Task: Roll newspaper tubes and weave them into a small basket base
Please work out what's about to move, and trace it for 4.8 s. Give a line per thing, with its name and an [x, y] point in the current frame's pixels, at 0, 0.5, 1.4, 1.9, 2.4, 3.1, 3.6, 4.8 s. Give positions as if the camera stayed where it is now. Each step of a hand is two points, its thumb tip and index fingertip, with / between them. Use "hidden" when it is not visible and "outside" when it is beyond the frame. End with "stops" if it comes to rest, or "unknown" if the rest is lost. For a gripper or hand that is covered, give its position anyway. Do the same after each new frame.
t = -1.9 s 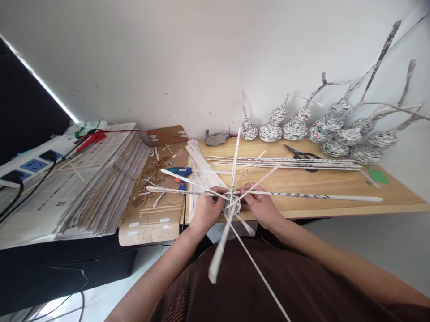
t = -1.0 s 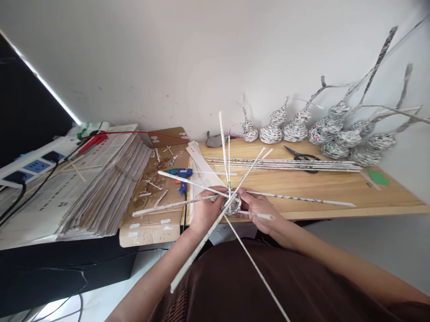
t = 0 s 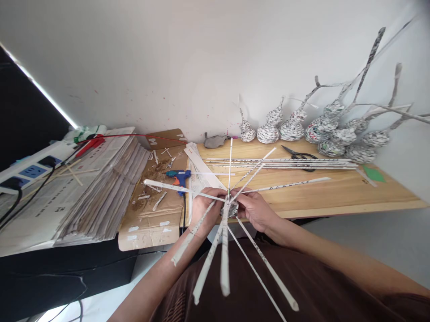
right hand: [232, 192]/[231, 194] [233, 190]/[233, 194] [229, 201]/[227, 196] [223, 210]/[224, 203] [231, 194]/[233, 193] [233, 195]/[233, 190] [229, 195]/[229, 194] [238, 172]/[234, 184]

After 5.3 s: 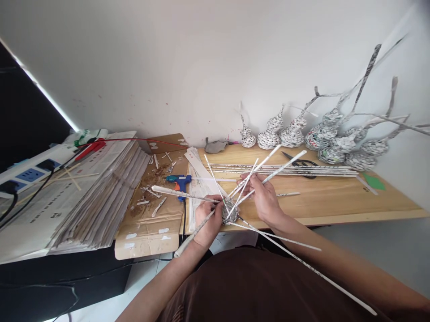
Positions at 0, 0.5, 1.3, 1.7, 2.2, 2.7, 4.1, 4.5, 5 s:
woven newspaper basket with long spokes: [230, 210] [229, 211] [231, 213] [229, 212] [228, 211] [232, 217] [230, 222] stops
left hand: [220, 203]/[223, 200] [222, 203]/[227, 202] [222, 204]/[228, 202] [223, 202]/[226, 200] [222, 199]/[225, 196] [227, 205]/[227, 197] [225, 209]/[225, 209] [226, 213]/[226, 213] [226, 212]/[227, 214]
right hand: [251, 174]/[241, 178] [240, 208]/[234, 201] [244, 207]/[243, 210] [235, 205]/[231, 210] [235, 208]/[228, 203] [228, 208]/[228, 212] [235, 213]/[234, 220] [233, 215]/[235, 219] [236, 215]/[233, 213]

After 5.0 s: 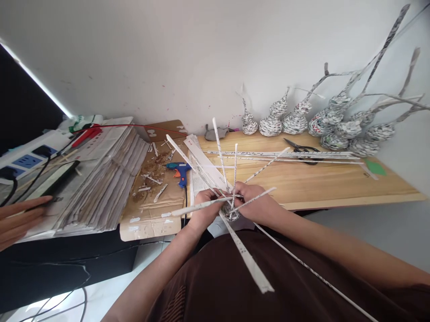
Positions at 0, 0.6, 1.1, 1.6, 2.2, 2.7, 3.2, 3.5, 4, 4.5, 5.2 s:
woven newspaper basket with long spokes: [230, 208] [231, 206] [229, 206] [228, 205] [229, 204] [225, 197] [231, 200] [230, 201] [230, 202] [229, 201] [222, 197]
left hand: [227, 197]/[227, 198] [225, 195]/[226, 199] [223, 194]/[227, 196] [223, 193]/[223, 195] [226, 194]/[226, 193] [221, 186]/[221, 184] [225, 190]/[224, 182] [227, 189]/[225, 183] [226, 188]/[228, 187] [223, 189]/[226, 187] [219, 183]/[220, 180]
right hand: [236, 199]/[234, 198] [233, 190]/[231, 186] [229, 190]/[229, 192] [229, 191]/[227, 194] [228, 180]/[223, 176] [234, 199]/[226, 191] [227, 187]/[230, 188] [228, 185]/[231, 187] [229, 186]/[233, 189] [232, 186]/[233, 188] [224, 182]/[226, 182]

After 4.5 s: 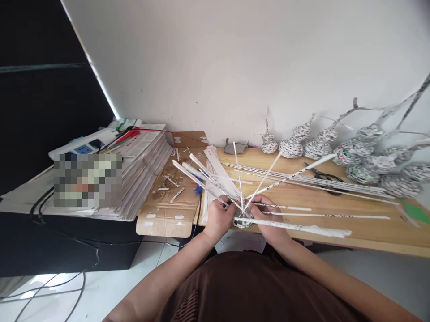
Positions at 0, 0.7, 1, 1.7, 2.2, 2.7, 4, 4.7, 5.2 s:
woven newspaper basket with long spokes: [243, 216] [237, 211] [237, 191] [246, 173] [243, 174] [243, 174] [243, 175] [242, 174] [241, 170]
left hand: [238, 203]/[240, 202] [235, 197]/[236, 194] [235, 178]/[236, 176] [243, 162]/[244, 162] [239, 165]/[240, 164] [239, 165]/[241, 164] [241, 165]/[241, 168] [239, 165]/[239, 165] [237, 164]/[237, 164]
right hand: [247, 202]/[248, 204] [240, 197]/[242, 197] [239, 175]/[242, 178] [249, 156]/[251, 164] [245, 164]/[244, 166] [248, 164]/[249, 166] [245, 162]/[246, 163] [245, 163]/[245, 166] [251, 161]/[246, 162]

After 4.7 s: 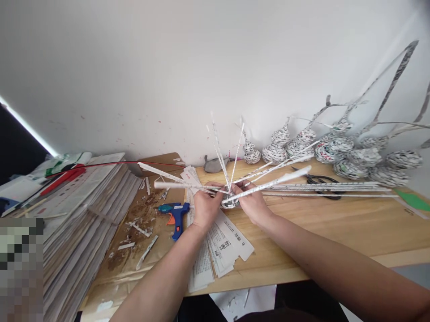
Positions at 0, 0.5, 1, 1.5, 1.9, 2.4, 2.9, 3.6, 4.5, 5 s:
left hand: [224, 188]/[224, 188] [221, 187]/[221, 188] [222, 187]/[221, 186] [227, 187]/[226, 181] [225, 188]/[225, 185] [223, 188]/[226, 186] [217, 180]/[219, 179] [220, 192]/[224, 191] [221, 192]/[225, 191] [232, 193]/[217, 172]

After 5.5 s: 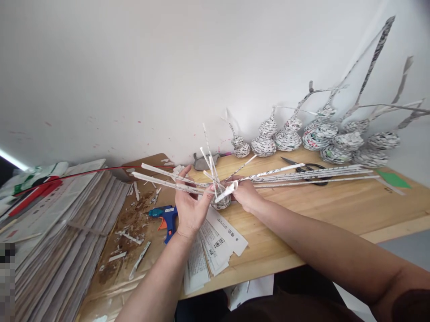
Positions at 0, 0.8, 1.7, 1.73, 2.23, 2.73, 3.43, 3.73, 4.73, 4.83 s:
woven newspaper basket with long spokes: [221, 198] [222, 194] [214, 196] [214, 196] [212, 199] [215, 198] [221, 197] stops
left hand: [215, 186]/[193, 168] [225, 194]/[215, 176] [208, 190]/[193, 175] [207, 190]/[192, 176] [201, 184]/[177, 167] unknown

